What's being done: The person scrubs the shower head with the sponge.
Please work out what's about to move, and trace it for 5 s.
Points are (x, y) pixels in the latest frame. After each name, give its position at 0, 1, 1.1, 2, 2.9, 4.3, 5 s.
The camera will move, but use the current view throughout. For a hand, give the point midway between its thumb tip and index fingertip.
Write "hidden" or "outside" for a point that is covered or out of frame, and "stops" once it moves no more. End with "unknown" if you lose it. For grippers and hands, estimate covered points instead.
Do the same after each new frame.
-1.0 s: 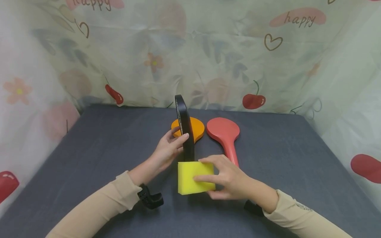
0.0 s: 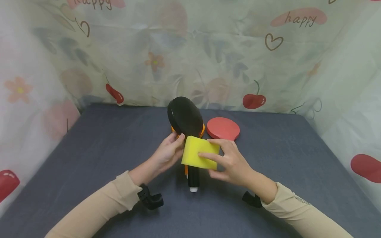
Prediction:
yellow sponge: (200, 153) (196, 170) (197, 160) (198, 155) (194, 176) (200, 147) (197, 161)
left hand: (187, 131) (184, 131) (185, 132) (182, 129) (181, 128) (180, 129) (178, 126)
right hand: (204, 161) (199, 174) (201, 167) (202, 163) (199, 181) (202, 155) (196, 167)

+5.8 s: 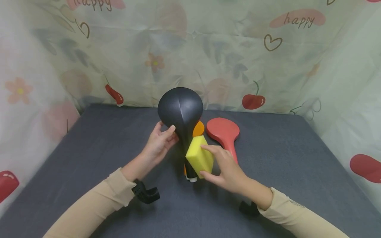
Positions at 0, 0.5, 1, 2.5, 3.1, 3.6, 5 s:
black shower head: (184, 123) (184, 122) (186, 123) (172, 113) (169, 112) stops
yellow sponge: (199, 156) (200, 155) (202, 148) (203, 159) (206, 154) (204, 157) (205, 153)
left hand: (173, 123) (174, 123) (175, 124) (162, 114) (158, 113) (156, 112) (154, 114)
right hand: (201, 158) (201, 153) (203, 146) (204, 153) (206, 150) (205, 152) (206, 149)

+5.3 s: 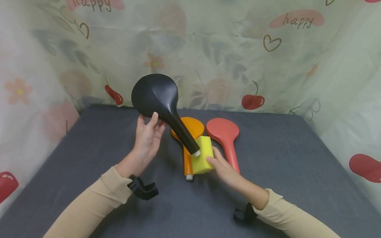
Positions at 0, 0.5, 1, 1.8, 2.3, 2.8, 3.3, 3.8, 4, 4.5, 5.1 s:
black shower head: (167, 110) (167, 109) (168, 108) (165, 121) (158, 131) (152, 134) (152, 137) (151, 138) stops
yellow sponge: (203, 155) (203, 156) (201, 161) (216, 135) (225, 131) (231, 130) (235, 130) stops
left hand: (155, 111) (155, 111) (156, 111) (156, 119) (151, 126) (146, 129) (146, 131) (145, 132) (145, 131) (142, 132) (139, 128)
right hand: (205, 150) (204, 149) (202, 153) (218, 133) (225, 129) (231, 128) (234, 128) (236, 129) stops

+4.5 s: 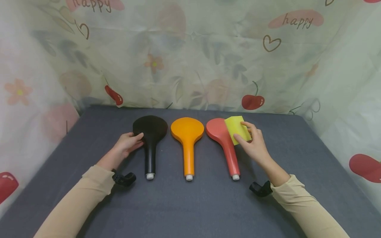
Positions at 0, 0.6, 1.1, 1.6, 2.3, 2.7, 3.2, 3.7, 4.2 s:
orange shower head: (188, 139) (188, 139) (188, 139) (188, 139) (187, 141) (187, 139) (192, 128) (193, 131) (194, 133)
yellow sponge: (238, 130) (238, 130) (238, 130) (238, 130) (236, 130) (233, 130) (223, 125) (207, 129) (208, 129)
left hand: (142, 133) (139, 129) (165, 130) (184, 144) (188, 149) (187, 149) (190, 146) (195, 149) (194, 151)
right hand: (237, 129) (237, 129) (238, 128) (237, 129) (236, 129) (233, 129) (222, 127) (206, 138) (208, 136)

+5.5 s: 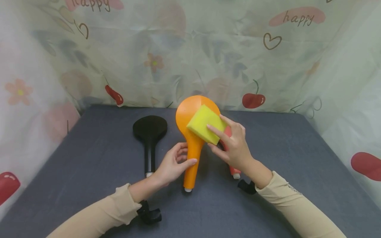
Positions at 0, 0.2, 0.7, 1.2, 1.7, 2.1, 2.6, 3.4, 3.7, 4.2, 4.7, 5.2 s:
yellow sponge: (207, 124) (219, 112) (217, 111) (216, 109) (218, 105) (217, 104) (212, 106) (197, 130) (203, 127) (211, 128) (207, 133) (214, 123)
right hand: (209, 134) (217, 123) (217, 121) (217, 118) (218, 115) (216, 114) (211, 118) (201, 141) (204, 139) (212, 138) (210, 143) (217, 136)

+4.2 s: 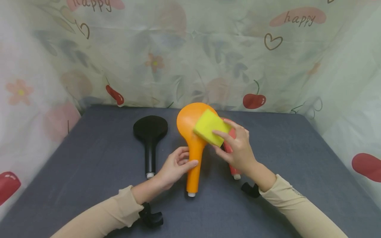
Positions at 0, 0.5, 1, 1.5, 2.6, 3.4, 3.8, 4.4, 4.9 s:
orange shower head: (194, 138) (194, 141) (196, 138) (197, 139) (199, 141) (202, 141) (200, 140) (205, 142) (209, 144)
yellow sponge: (212, 128) (207, 133) (215, 123) (219, 119) (226, 112) (230, 110) (230, 112) (231, 109) (222, 109)
right hand: (213, 138) (211, 143) (218, 136) (222, 129) (230, 116) (233, 111) (236, 111) (235, 106) (226, 108)

